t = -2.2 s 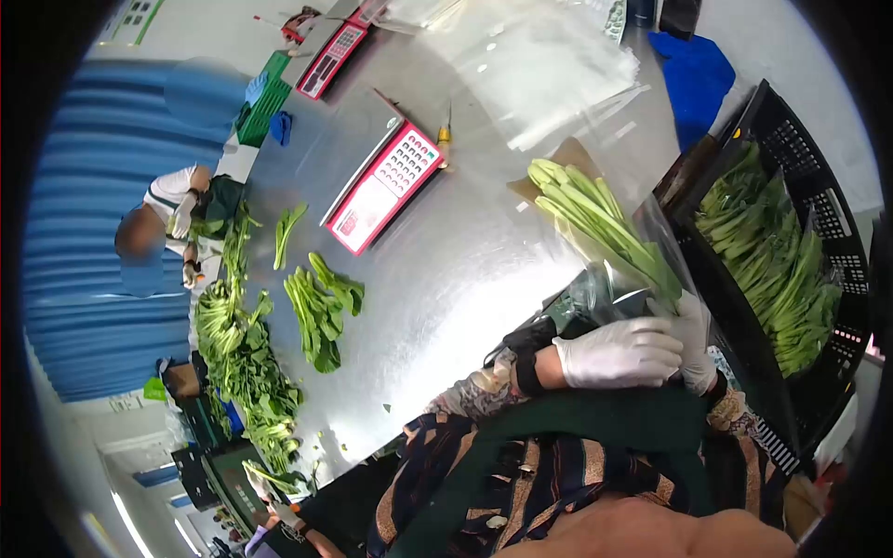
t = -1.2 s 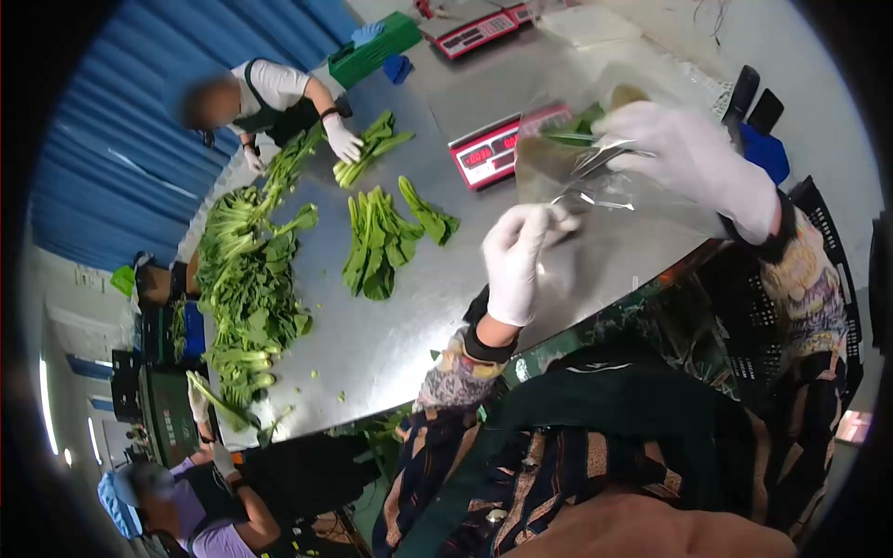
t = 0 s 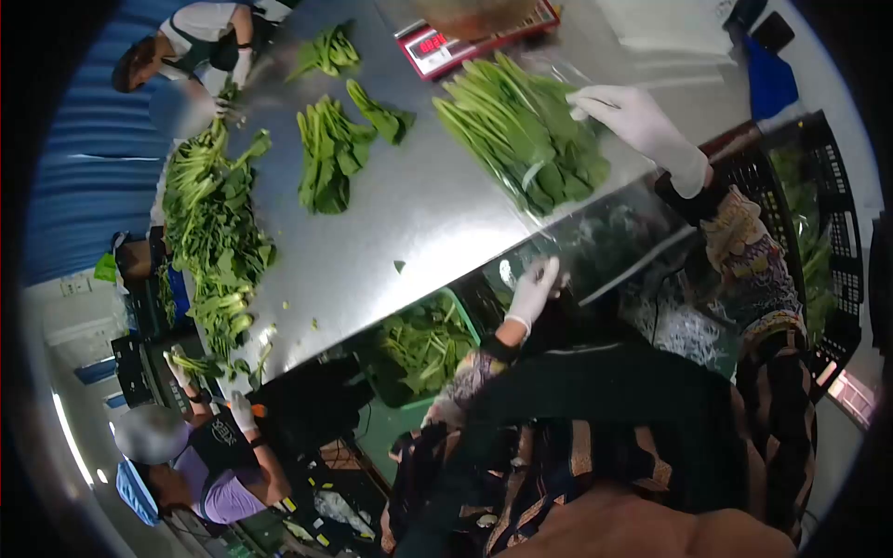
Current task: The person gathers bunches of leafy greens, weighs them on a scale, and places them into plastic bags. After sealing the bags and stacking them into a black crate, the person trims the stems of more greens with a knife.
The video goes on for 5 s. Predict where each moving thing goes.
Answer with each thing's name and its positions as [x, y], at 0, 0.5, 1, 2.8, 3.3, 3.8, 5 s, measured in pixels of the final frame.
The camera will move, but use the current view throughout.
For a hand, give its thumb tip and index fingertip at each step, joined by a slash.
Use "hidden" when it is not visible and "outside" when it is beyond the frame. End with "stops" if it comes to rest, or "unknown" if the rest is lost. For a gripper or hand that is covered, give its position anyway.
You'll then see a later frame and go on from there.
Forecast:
clear bag of leafy greens: [527, 137] [538, 151] [534, 163] [597, 192] [868, 213] [822, 197] hidden
large bunch of leafy greens: [335, 151] [335, 151] [335, 151] [335, 151] [335, 151] [335, 151] [348, 130]
left hand: [555, 261]/[559, 266] [577, 276]/[581, 292] [527, 299]/[534, 310] [549, 208]/[519, 219] [808, 190]/[814, 169] [794, 178]/[788, 159] [308, 120]/[341, 117]
right hand: [583, 104]/[577, 99] [591, 314]/[591, 310] [721, 337]/[716, 327] [749, 112]/[745, 141] unknown

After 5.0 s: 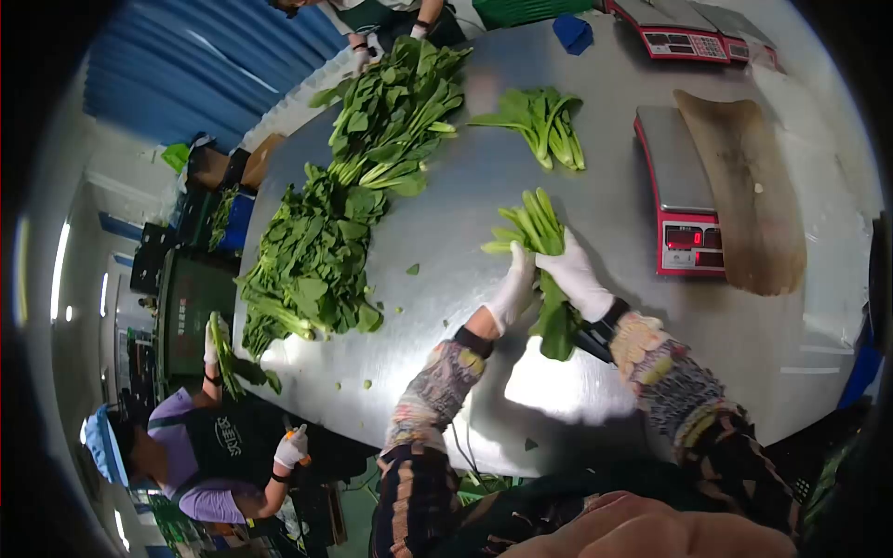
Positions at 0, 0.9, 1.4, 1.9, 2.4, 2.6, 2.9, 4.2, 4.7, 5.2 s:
brown packing sheet: [746, 193] [746, 193] [746, 193] [746, 193] [746, 193] [746, 193] [746, 193] [746, 193] [696, 243] [582, 364]
large bunch of leafy greens: [547, 265] [750, 192] [785, 235] [785, 235] [785, 235] [785, 235] [785, 235] [785, 235] [736, 303] [614, 411]
small bunch of leafy greens: [539, 123] [537, 147] [741, 177] [742, 198] [742, 198] [742, 198] [742, 198] hidden hidden hidden
single green leaf: hidden [682, 222] [682, 222] [682, 222] [693, 229] [649, 235] [555, 246] hidden hidden hidden
left hand: [520, 239]/[549, 247] [568, 159]/[578, 143] [726, 106]/[717, 114] [702, 256]/[638, 241] [675, 278]/[665, 269] [643, 274]/[634, 268] [587, 272]/[566, 255] [732, 210]/[722, 202] [708, 324]/[693, 320] [635, 406]/[635, 400]
right hand: [537, 253]/[551, 227] [748, 196]/[759, 160] [821, 232]/[823, 213] [847, 296]/[842, 285] [829, 307]/[820, 298] [829, 309]/[820, 300] [768, 280]/[757, 259] [769, 130]/[775, 119] [751, 278]/[751, 271] [639, 451]/[642, 389]

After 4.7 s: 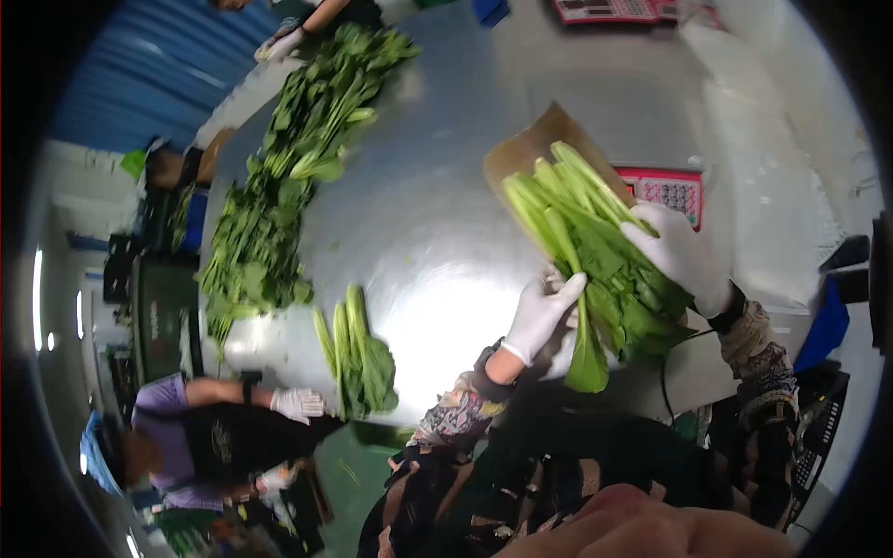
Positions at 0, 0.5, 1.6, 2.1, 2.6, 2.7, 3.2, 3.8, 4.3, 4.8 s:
brown packing sheet: [565, 195] [473, 315] [747, 421] [761, 355] [703, 356] [710, 365] [647, 395] [613, 456] [603, 429] [507, 443]
large bunch of leafy greens: [597, 251] [497, 355] [738, 451] [749, 394] [691, 392] [694, 390] [648, 357] [619, 353] [594, 350] [628, 308]
clear plastic bag: hidden hidden [791, 266] [792, 364] [723, 337] [715, 379] [672, 397] [611, 465] [605, 393] [618, 343]
left hand: [579, 274]/[571, 272] [529, 359]/[536, 355] [765, 294]/[762, 290] [738, 463]/[750, 461] [674, 404]/[679, 373] [672, 430]/[677, 414] [629, 425]/[652, 425] [547, 483]/[617, 498] [586, 403]/[539, 311] [607, 365]/[572, 287]
right hand: [628, 226]/[631, 219] [526, 403]/[526, 341] [706, 508]/[728, 489] [731, 457]/[749, 438] [693, 464]/[710, 438] [687, 466]/[702, 440] [646, 453]/[673, 422] [666, 516]/[699, 487] [690, 437]/[711, 395] unknown

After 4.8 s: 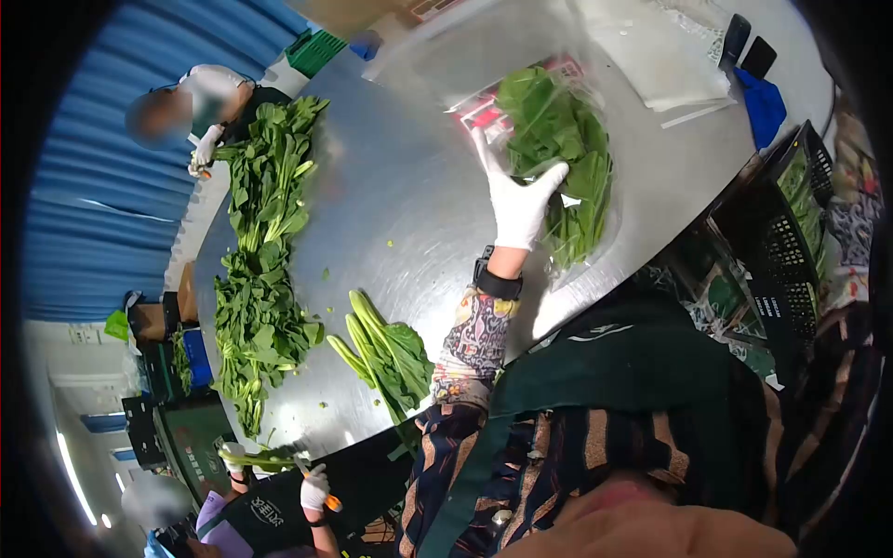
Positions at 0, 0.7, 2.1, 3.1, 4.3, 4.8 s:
clear bag of leafy greens: [798, 187] [798, 187] [798, 187] [798, 187] [798, 187] [779, 185]
brown packing sheet: [384, 14] [512, 78] [504, 79] stops
large bunch of leafy greens: [561, 156] [487, 232] [487, 232] [497, 231] [825, 226] [820, 244]
clear plastic bag: [551, 153] [521, 240] [530, 268] [517, 238] [830, 217] [822, 240]
left hand: [552, 166]/[484, 125] [535, 322]/[525, 298] [525, 374]/[516, 364] [524, 295]/[508, 274] [794, 207]/[791, 196] [773, 191]/[763, 173]

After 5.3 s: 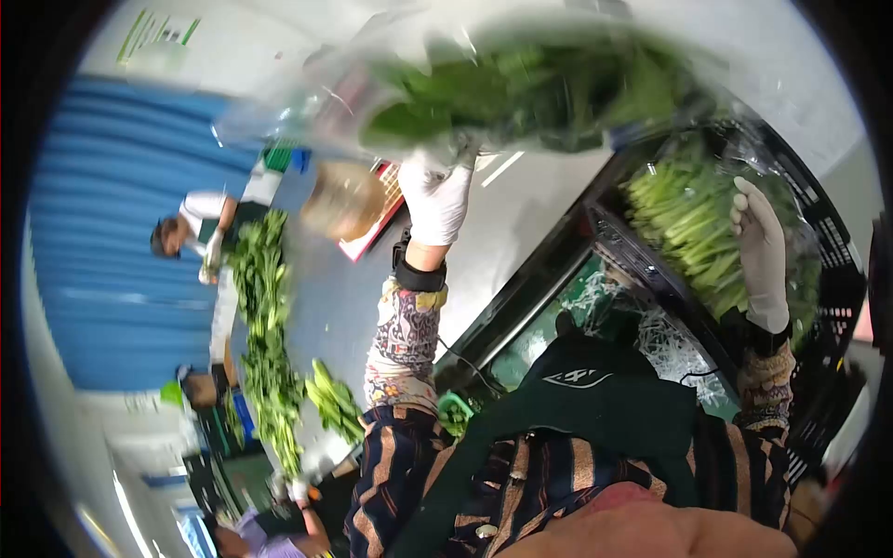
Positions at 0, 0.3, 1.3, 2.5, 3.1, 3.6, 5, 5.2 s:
clear bag of leafy greens: [516, 95] [457, 277] [455, 292] [373, 320] [412, 333] [420, 326] [393, 335] [393, 336]
left hand: [482, 153]/[467, 133] [420, 317]/[435, 303] [434, 287]/[433, 267] [386, 301]/[399, 290] [539, 425]/[493, 385] [543, 395]/[511, 368] [495, 409]/[482, 395] [501, 404]/[488, 389]
right hand: [754, 199]/[736, 181] [618, 252]/[603, 246] [454, 315]/[432, 280] [445, 367]/[438, 350] [554, 380]/[551, 392] [552, 362]/[546, 358] [476, 379]/[466, 372] [476, 375]/[460, 354]

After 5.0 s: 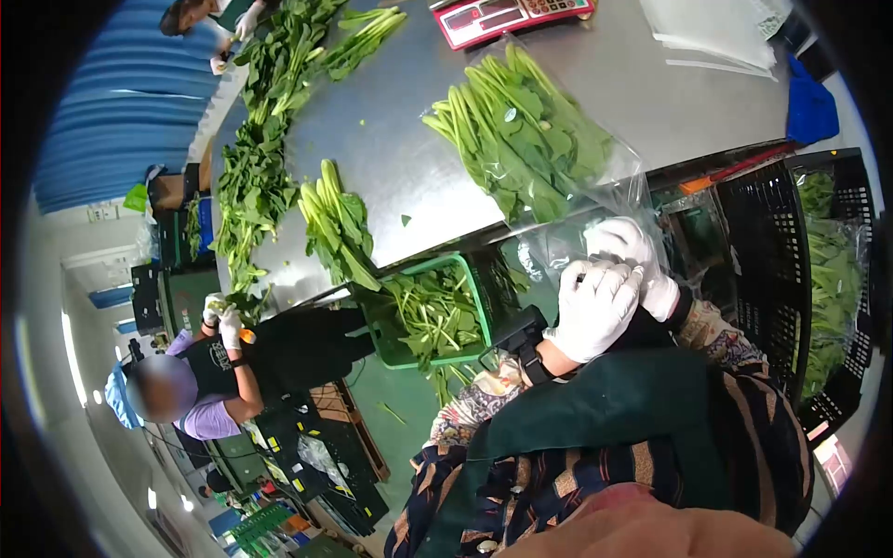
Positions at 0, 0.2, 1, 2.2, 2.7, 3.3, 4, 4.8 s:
clear bag of leafy greens: [527, 142] [528, 144] [530, 144] [521, 153] [528, 157] [545, 159] [550, 162] [552, 143]
left hand: [630, 293]/[641, 270] [637, 290]/[647, 266] [637, 289]/[646, 270] [596, 350]/[630, 334] [635, 366]/[659, 357] [548, 266]/[558, 279] [529, 284]/[540, 297] [574, 165]/[562, 137]
right hand: [600, 246]/[593, 232] [608, 241]/[605, 208] [620, 265]/[611, 255] [637, 306]/[629, 290] [653, 243]/[658, 208] [685, 242]/[680, 223] [691, 256]/[693, 250] [702, 287]/[699, 253]

